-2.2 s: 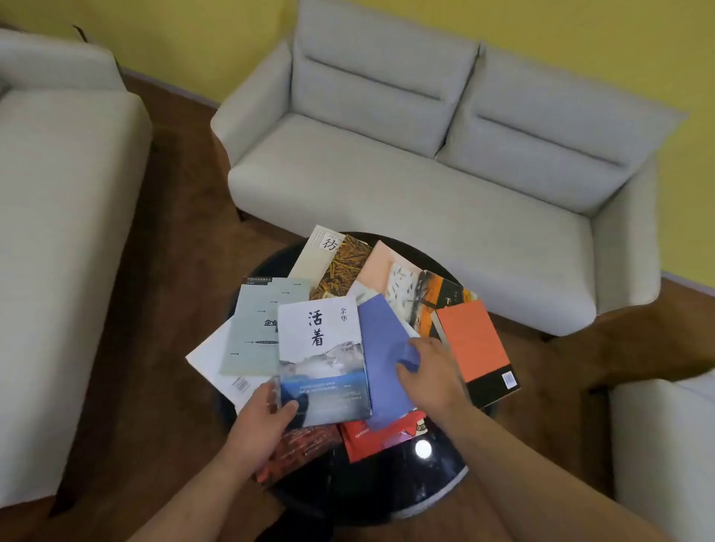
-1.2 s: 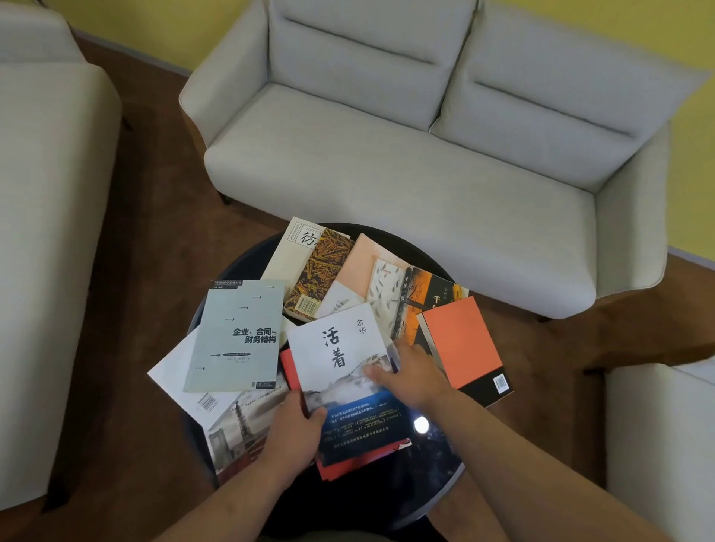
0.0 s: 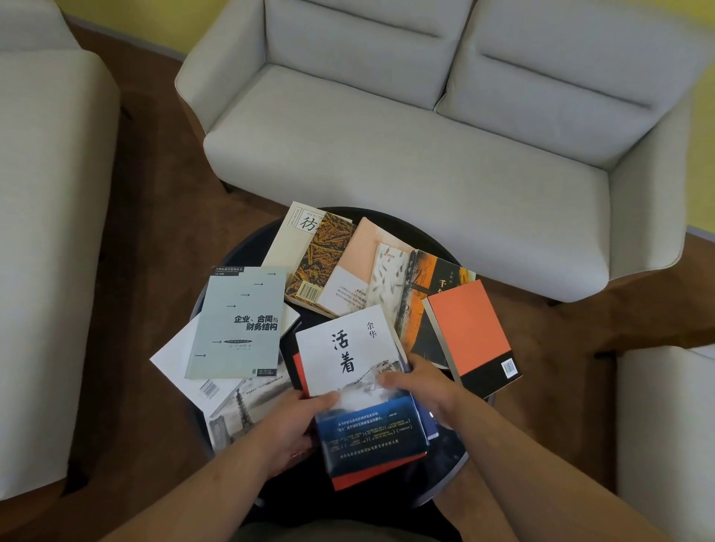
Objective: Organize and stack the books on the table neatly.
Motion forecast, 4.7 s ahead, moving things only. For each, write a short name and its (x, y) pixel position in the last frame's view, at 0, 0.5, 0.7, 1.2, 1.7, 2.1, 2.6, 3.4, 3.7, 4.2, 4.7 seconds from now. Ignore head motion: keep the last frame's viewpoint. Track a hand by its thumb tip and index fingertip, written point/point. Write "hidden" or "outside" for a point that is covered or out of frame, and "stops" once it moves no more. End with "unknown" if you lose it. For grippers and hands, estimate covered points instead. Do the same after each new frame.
white and blue book titled 活着: (360, 390) (374, 410) (377, 417) (380, 433) (381, 432) (374, 426) (376, 414) stops
purple book: (428, 422) (443, 457) hidden hidden hidden hidden hidden hidden hidden hidden hidden
red book: (369, 472) (369, 511) (362, 527) outside outside outside outside outside outside outside outside
left hand: (339, 397)/(337, 391) (337, 392)/(343, 394) (340, 392)/(340, 394) (356, 421)/(353, 408) (373, 427)/(364, 427) (366, 403)/(369, 400) (362, 475)/(368, 469) (370, 535)/(352, 458) (363, 487)/(366, 464) (376, 477)/(366, 465) (379, 477)/(364, 467)
right hand: (375, 382)/(379, 364) (394, 409)/(400, 391) (401, 420)/(401, 403) (411, 445)/(408, 424) (422, 444)/(418, 432) (419, 419)/(414, 403) (426, 470)/(418, 464) (411, 449)/(417, 409) (422, 432)/(416, 431) (414, 440)/(419, 430) (413, 441)/(412, 436)

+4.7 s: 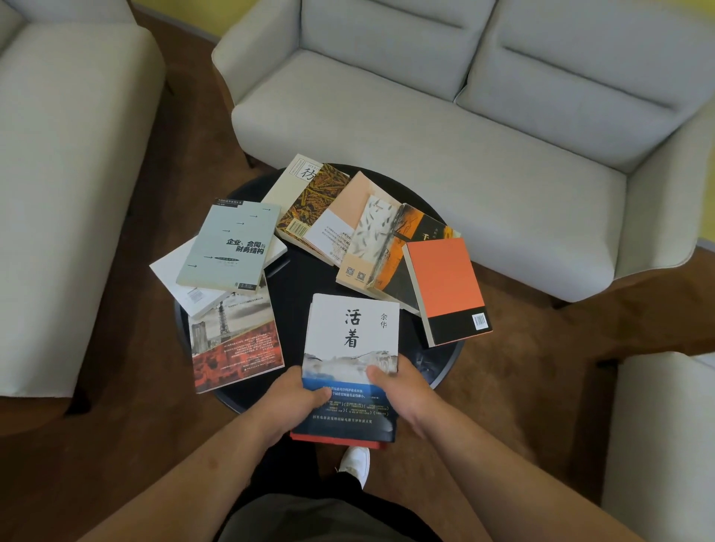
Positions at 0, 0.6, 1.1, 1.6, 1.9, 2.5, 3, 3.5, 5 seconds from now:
orange book with black band: (448, 289) (442, 294) (423, 281) (416, 260) (410, 246) (395, 226) (362, 215) (358, 219) (366, 222)
book with feather pattern and orange-black cover: (388, 249) (388, 249) (377, 248) (373, 232) (370, 221) (357, 211) (375, 162) (375, 166) (381, 166)
cream book with brown twig picture: (305, 199) (310, 198) (306, 211) (317, 211) (322, 215) (325, 224) hidden hidden hidden
left hand: (332, 386)/(323, 380) (304, 205)/(295, 202) (302, 199)/(280, 199) (331, 205)/(317, 205) (354, 190)/(324, 205) (362, 174)/(345, 202) (334, 169)/(350, 190) (340, 179)/(337, 192) (334, 193)/(346, 195)
right hand: (370, 362)/(372, 362) (433, 285)/(464, 276) (418, 260)/(443, 273) (418, 236)/(432, 249) (416, 222)/(434, 239) (405, 210)/(422, 212) (396, 199)/(401, 200) (385, 202)/(391, 216) (398, 219)/(404, 219)

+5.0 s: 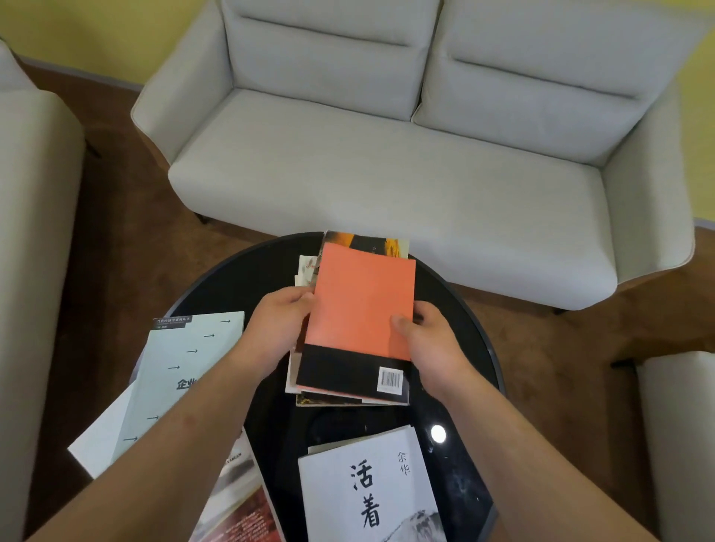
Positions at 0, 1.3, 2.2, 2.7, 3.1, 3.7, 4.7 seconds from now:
orange book with black band: (360, 321) (367, 312) (348, 318) (349, 316) (348, 307) (352, 313) (343, 323)
book with feather pattern and orange-black cover: (364, 244) (343, 395) (345, 401) (349, 401) hidden hidden hidden
left hand: (310, 292)/(326, 289) (303, 317)/(296, 315) (328, 332)/(318, 320) (330, 420)/(317, 330) (326, 385)/(302, 317) (323, 308)/(322, 321) (288, 280)/(309, 295)
right hand: (399, 308)/(404, 300) (405, 298)/(408, 291) (377, 329)/(391, 318) (381, 421)/(379, 342) (378, 380)/(386, 326) (379, 321)/(378, 336) (386, 276)/(365, 297)

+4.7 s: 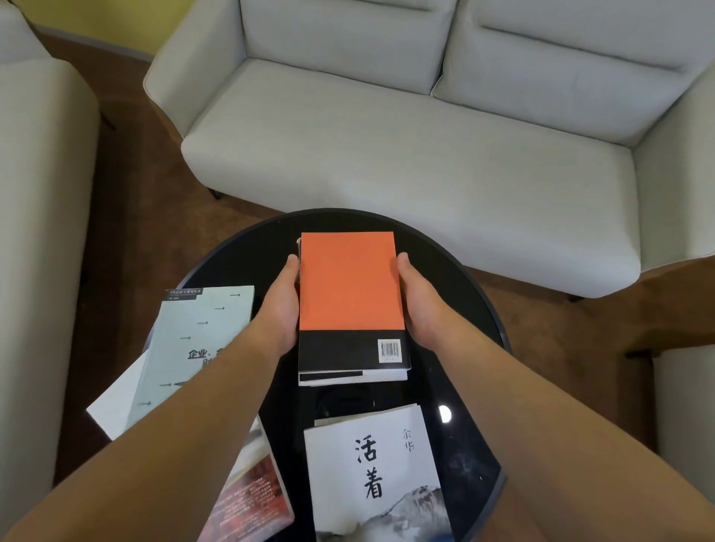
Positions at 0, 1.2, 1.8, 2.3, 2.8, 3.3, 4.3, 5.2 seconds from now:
red book: hidden hidden hidden outside hidden hidden (378, 530) (385, 526)
orange book with black band: (352, 300) (357, 286) (387, 367) (405, 536) (403, 531) (395, 531) (396, 405) (392, 420)
left hand: (297, 253)/(319, 270) (327, 280)/(335, 300) (336, 377)/(355, 384) outside outside (305, 534)/(346, 518) (333, 398)/(337, 372) (354, 457)/(343, 408)
right hand: (398, 253)/(375, 274) (386, 280)/(377, 305) (432, 373)/(415, 372) (454, 533)/(438, 534) (466, 499)/outside (462, 469)/(418, 496) (457, 383)/(442, 358) (429, 420)/(438, 359)

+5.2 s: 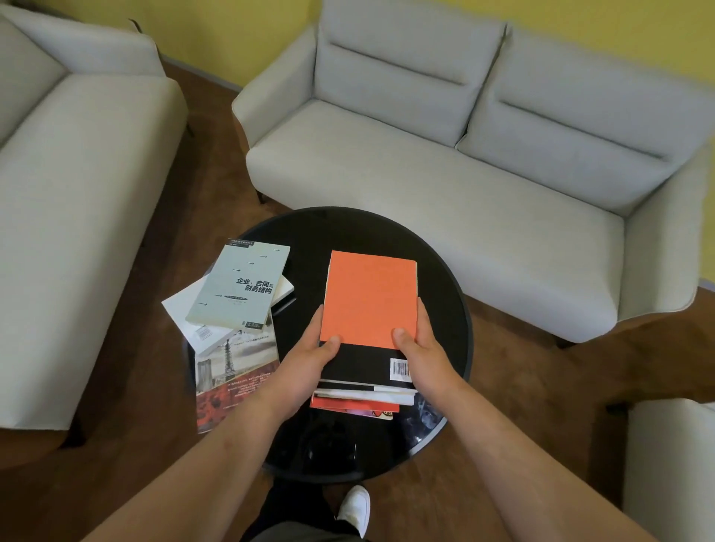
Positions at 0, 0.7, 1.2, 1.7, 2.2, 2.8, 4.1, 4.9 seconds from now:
pale blue book with arrows: (240, 285) (244, 285) (251, 299) (250, 379) (232, 382) (300, 304) (380, 331) (384, 371)
white book with barcode: (191, 322) (191, 322) (220, 348) hidden hidden hidden hidden (372, 275)
red and grey book with tower picture: (232, 374) (213, 367) (239, 391) (232, 308) (244, 309) hidden hidden hidden
left hand: (342, 328)/(342, 296) (200, 291)/(205, 294) (222, 293)/(203, 299) (214, 379)/(208, 378) (205, 374)/(213, 382) (249, 298)/(262, 296) (355, 309)/(357, 309) (343, 349)/(339, 367)
right hand: (393, 322)/(407, 294) (237, 354)/(236, 330) (248, 325)/(268, 303) (254, 363)/(274, 354) (245, 355)/(268, 358) (314, 283)/(321, 289) (415, 313)/(394, 323) (424, 352)/(397, 368)

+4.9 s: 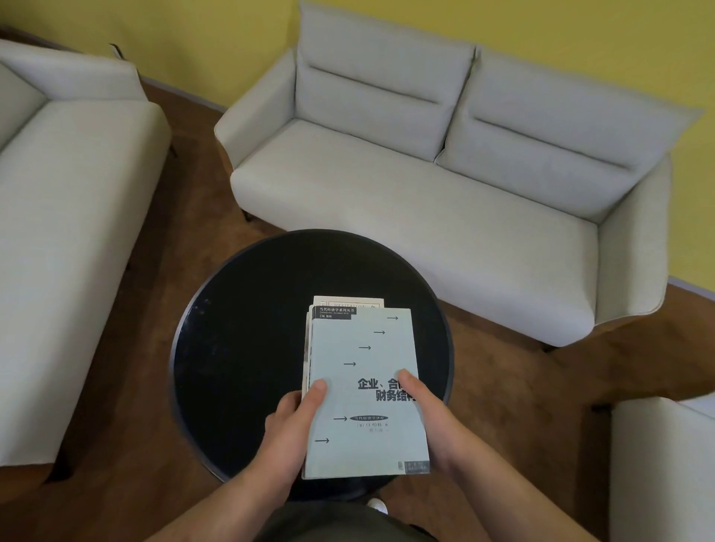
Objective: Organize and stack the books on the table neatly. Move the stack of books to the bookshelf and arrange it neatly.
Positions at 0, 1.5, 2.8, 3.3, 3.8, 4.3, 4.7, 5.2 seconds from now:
pale blue book with arrows: (365, 391) (341, 352) outside outside outside outside hidden hidden
white book with barcode: (349, 302) (340, 250) outside outside hidden hidden hidden hidden
left hand: (321, 378)/(320, 392) (297, 357)/(304, 327) outside outside unknown
right hand: (400, 374)/(376, 391) (370, 358)/(365, 330) outside outside unknown

